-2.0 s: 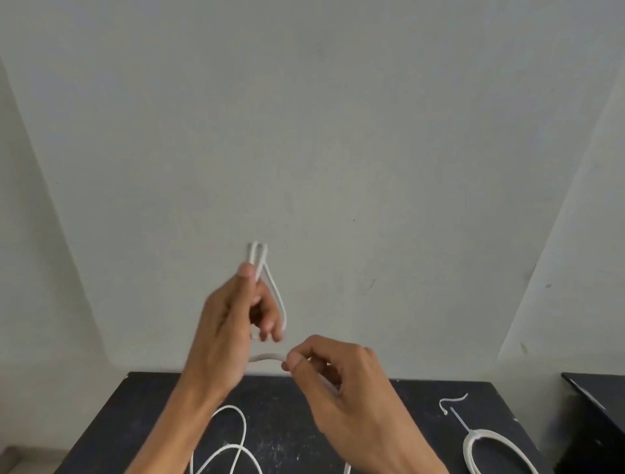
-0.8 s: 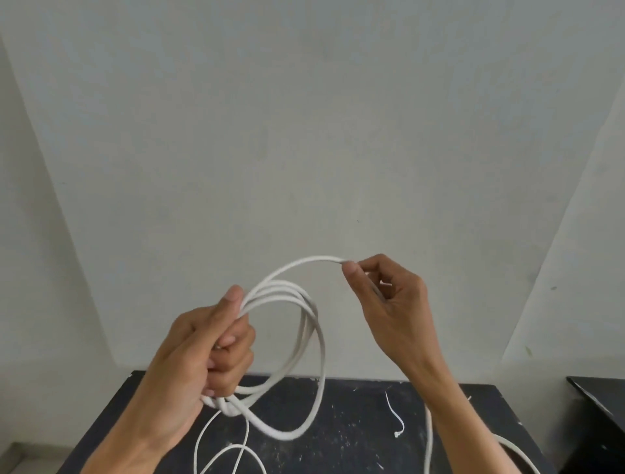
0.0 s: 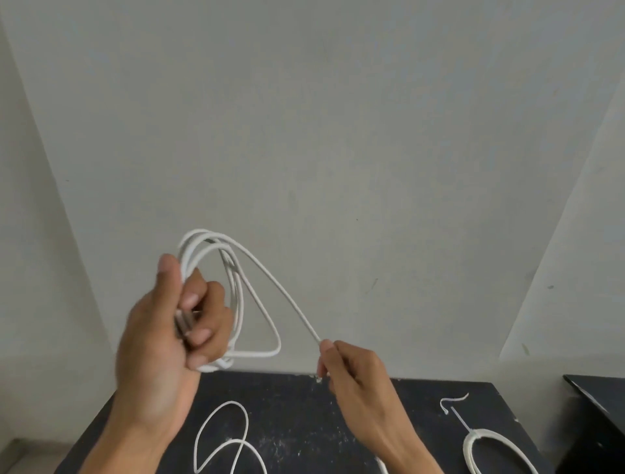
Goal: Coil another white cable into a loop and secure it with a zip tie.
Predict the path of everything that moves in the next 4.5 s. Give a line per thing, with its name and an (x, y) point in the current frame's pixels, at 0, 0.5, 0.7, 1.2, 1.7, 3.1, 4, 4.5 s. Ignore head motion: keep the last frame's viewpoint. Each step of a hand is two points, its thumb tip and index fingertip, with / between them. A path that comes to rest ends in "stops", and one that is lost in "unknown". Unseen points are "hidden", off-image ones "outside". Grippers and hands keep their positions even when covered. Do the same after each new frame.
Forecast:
white cable: (225, 298) (254, 306) (254, 312) (201, 346) (271, 361) (278, 324) (292, 353) (300, 359)
left hand: (163, 256)/(187, 314) (265, 306)/(296, 313) (272, 313)/(297, 333) (204, 295)/(211, 330) (225, 283)/(244, 338) (230, 285)/(266, 324) (235, 288)/(254, 340) (253, 300)/(277, 322)
right hand: (322, 342)/(320, 384) (300, 372)/(314, 413) (297, 394)/(276, 385) (411, 368)/(391, 349) (340, 279)/(335, 293) (305, 355)/(296, 351) (340, 300)/(339, 353) (348, 296)/(337, 334)

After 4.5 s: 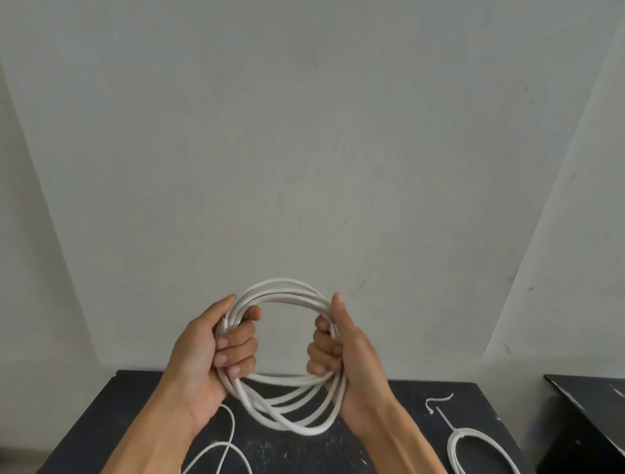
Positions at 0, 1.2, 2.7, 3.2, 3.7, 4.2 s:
white cable: (283, 356) (276, 336) (288, 353) (335, 364) (339, 411) (328, 402)
white zip tie: (380, 411) (380, 411) (380, 411) (380, 411) (380, 405) (367, 404)
left hand: (238, 298)/(261, 319) (242, 273)/(263, 281) (253, 295)/(251, 330) (314, 319)/(314, 344) (326, 379)/(330, 388) (328, 367)/(333, 390)
right hand: (331, 294)/(320, 332) (264, 381)/(282, 340) (324, 300)/(327, 341) (373, 332)/(355, 353) (387, 425)/(385, 418) (381, 418)/(373, 420)

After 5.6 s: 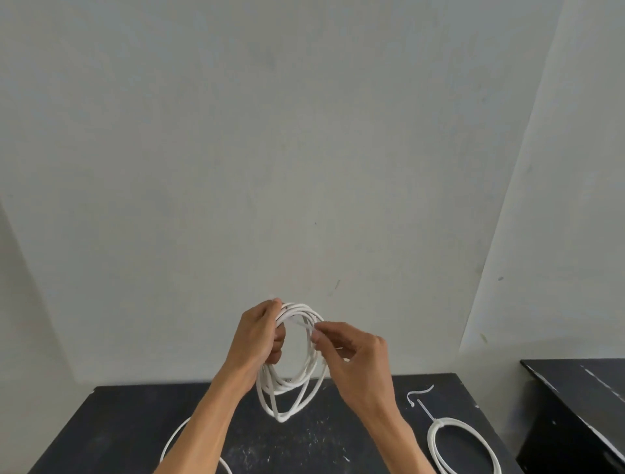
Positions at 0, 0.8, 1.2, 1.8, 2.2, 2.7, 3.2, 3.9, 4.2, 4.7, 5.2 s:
white cable: (293, 360) (295, 341) (300, 334) (301, 322) (301, 319) (302, 319) (302, 320) (297, 335) (301, 343) (306, 350) (310, 340)
white zip tie: (314, 330) (287, 282) (295, 278) (299, 265) (302, 247) (310, 243) (310, 249) (306, 273) (312, 284) (314, 292) (309, 261)
left hand: (279, 300)/(280, 325) (289, 273)/(293, 304) (298, 273)/(308, 269) (299, 256)/(298, 232) (305, 255)/(314, 246) (312, 257)/(323, 236) (314, 256)/(325, 243) (312, 264)/(306, 258) (313, 274)/(312, 271) (321, 277)/(313, 282) (323, 270)/(313, 283)
right hand: (317, 335)/(314, 327) (304, 322)/(302, 304) (318, 294)/(313, 282) (319, 262)/(321, 247) (312, 253)/(311, 238) (323, 248)/(322, 230) (320, 251)/(318, 233) (312, 258)/(307, 257) (315, 262)/(311, 259) (320, 263)/(313, 263) (315, 258)/(305, 267)

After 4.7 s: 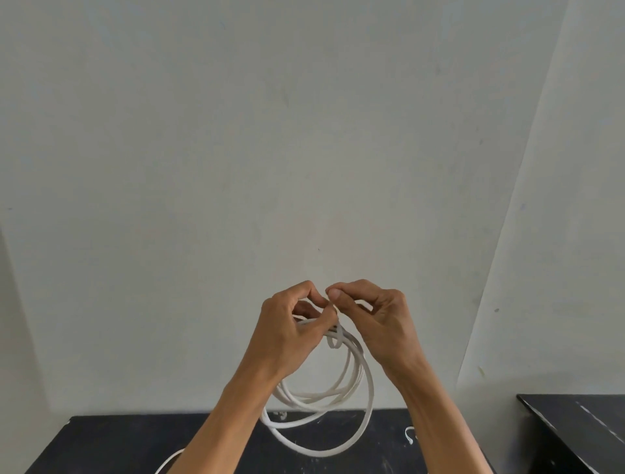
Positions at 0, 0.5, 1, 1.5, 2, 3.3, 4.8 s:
white cable: (319, 384) (324, 373) (341, 364) (349, 357) (342, 339) (371, 394) outside
white zip tie: (334, 324) (328, 292) (346, 294) (352, 286) (350, 264) (326, 341) (441, 438)
left hand: (335, 308)/(327, 312) (337, 300)/(328, 313) (353, 305)/(344, 316) (355, 288)/(362, 287) (351, 273)/(356, 275) (311, 329)/(342, 354) (435, 461)/(437, 446)
right hand: (334, 293)/(327, 293) (328, 288)/(319, 296) (349, 272)/(337, 280) (352, 262)/(342, 275) (350, 241)/(341, 249) (396, 348)/(381, 367) outside

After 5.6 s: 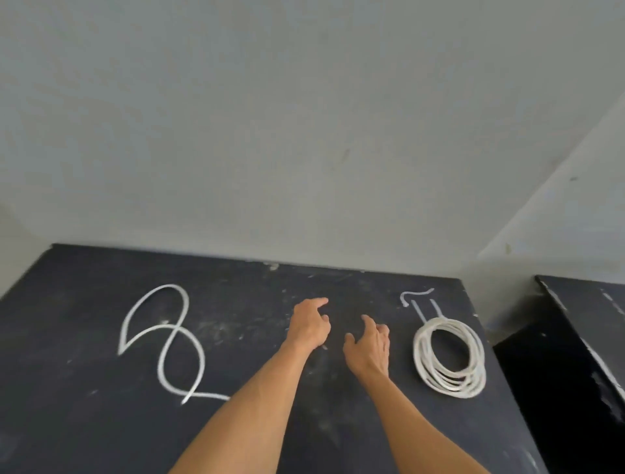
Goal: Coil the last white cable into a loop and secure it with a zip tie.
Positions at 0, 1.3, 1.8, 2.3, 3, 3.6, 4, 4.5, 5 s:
white cable: (168, 342) (52, 386) outside (11, 90) hidden outside outside hidden hidden
left hand: (321, 315)/(324, 297) (129, 339)/(143, 332) outside (71, 117)/(147, 154) (160, 109)/(183, 116) (156, 164)/(162, 139) (148, 171)/(158, 138) (10, 22)/(70, 66) outside/(107, 18)
right hand: (350, 335)/(366, 316) (152, 331)/(157, 330) (156, 224)/(171, 244) outside/(185, 17) (169, 42)/outside (254, 67)/(235, 43) (278, 68)/(269, 81) (244, 73)/(239, 56) (125, 98)/(159, 110)

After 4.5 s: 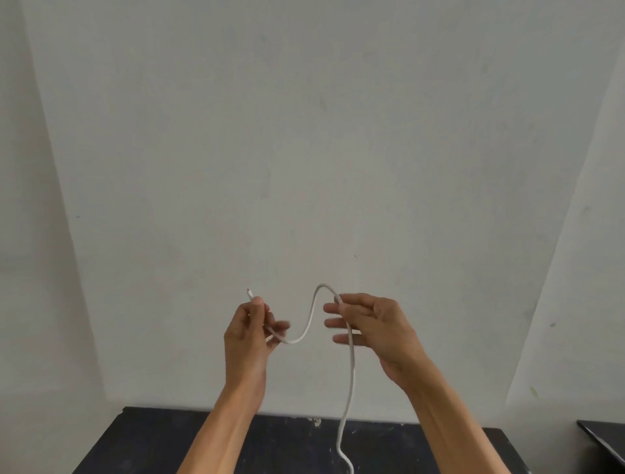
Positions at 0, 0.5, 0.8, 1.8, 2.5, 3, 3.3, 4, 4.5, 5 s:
white cable: (342, 323) (305, 331) (303, 332) (268, 353) (273, 362) (253, 346) (305, 310) (274, 335) (273, 321) (270, 336)
left hand: (259, 300)/(273, 312) (276, 287)/(291, 294) (259, 287)/(282, 301) (228, 271)/(221, 287) (210, 260)/(204, 280) (168, 248)/(152, 278) (260, 272)/(249, 313) (287, 299)/(318, 326) (243, 281)/(240, 304) (236, 284)/(224, 308)
right hand: (341, 308)/(335, 298) (304, 328)/(309, 328) (311, 334)/(300, 338) (296, 382)/(301, 397) (313, 379)/(310, 394) (350, 343)/(358, 370) (346, 323)/(329, 318) (299, 316)/(296, 309) (260, 358)/(304, 322) (294, 335)/(289, 347)

